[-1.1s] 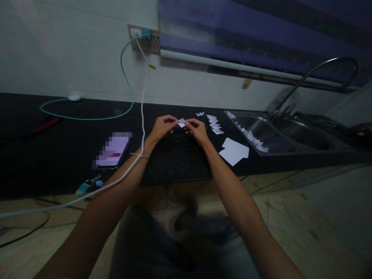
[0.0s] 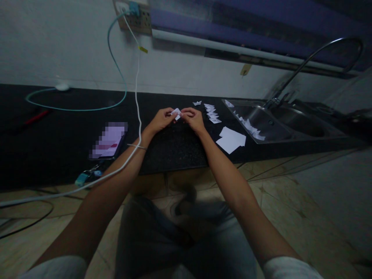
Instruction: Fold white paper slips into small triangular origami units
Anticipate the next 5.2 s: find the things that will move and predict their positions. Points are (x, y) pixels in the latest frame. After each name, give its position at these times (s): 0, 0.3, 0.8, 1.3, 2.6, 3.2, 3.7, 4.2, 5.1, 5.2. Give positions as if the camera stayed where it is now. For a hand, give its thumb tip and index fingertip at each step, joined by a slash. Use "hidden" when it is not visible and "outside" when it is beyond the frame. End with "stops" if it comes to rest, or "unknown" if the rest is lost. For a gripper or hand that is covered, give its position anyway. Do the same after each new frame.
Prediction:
left hand: (178, 114)/(178, 115) (178, 114)/(179, 116) (179, 112)/(180, 119) (178, 112)/(178, 119) (170, 104)/(177, 114) (180, 115)/(179, 124) (181, 116)/(179, 124) (182, 117)/(179, 125) (176, 108)/(179, 126) (175, 107)/(179, 124)

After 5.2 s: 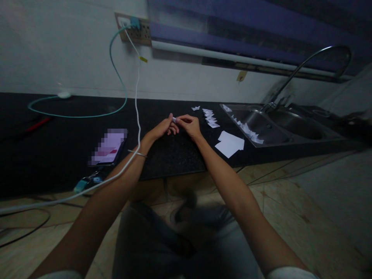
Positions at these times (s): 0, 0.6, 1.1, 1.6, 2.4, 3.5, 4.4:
left hand: (174, 113)/(178, 129) (175, 113)/(177, 130) (179, 115)/(177, 129) (181, 118)/(178, 128) unknown

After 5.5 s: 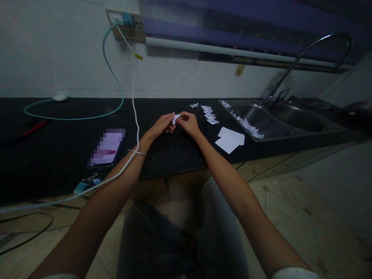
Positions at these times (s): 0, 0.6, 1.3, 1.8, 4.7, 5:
right hand: (176, 120)/(176, 120) (174, 119)/(175, 121) (174, 116)/(176, 118) (173, 119)/(172, 119) (177, 112)/(177, 112) (176, 111)/(177, 116)

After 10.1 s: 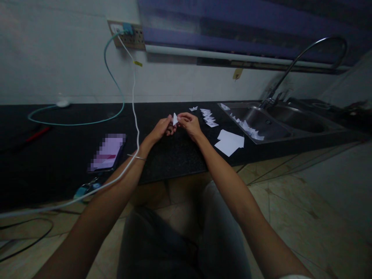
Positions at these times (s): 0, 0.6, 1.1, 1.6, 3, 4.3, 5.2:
left hand: (172, 115)/(176, 126) (173, 116)/(175, 127) (172, 115)/(176, 126) (174, 117)/(176, 126) (176, 121)/(175, 131) (175, 121)/(175, 123) (167, 111)/(167, 112)
right hand: (176, 118)/(178, 117) (173, 122)/(175, 118) (173, 122)/(176, 120) (173, 123)/(172, 123) (176, 124)/(173, 121) (175, 120)/(176, 122) (174, 123)/(173, 125)

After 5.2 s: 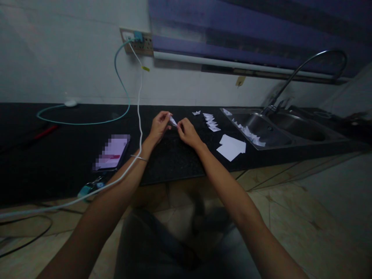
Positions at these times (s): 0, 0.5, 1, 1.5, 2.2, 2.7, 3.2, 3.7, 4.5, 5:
small folded white origami paper: (173, 122) (175, 118) (173, 120) (173, 122) (174, 124) (176, 123) (173, 125) (175, 126) (187, 115) (193, 114)
left hand: (171, 115)/(171, 116) (174, 116)/(175, 121) (174, 116)/(173, 125) (174, 116)/(175, 127) (176, 120)/(176, 128) (177, 119)/(177, 132) (170, 114)/(179, 130) (175, 117)/(176, 132) (172, 116)/(179, 127) (175, 118)/(180, 131)
right hand: (178, 126)/(177, 128) (178, 126)/(178, 128) (174, 127)/(175, 131) (176, 124)/(174, 122) (176, 121)/(177, 125) (176, 124)/(177, 124) (176, 126)/(174, 127) (177, 128)/(176, 128) (191, 119)/(189, 120) (197, 116)/(197, 116)

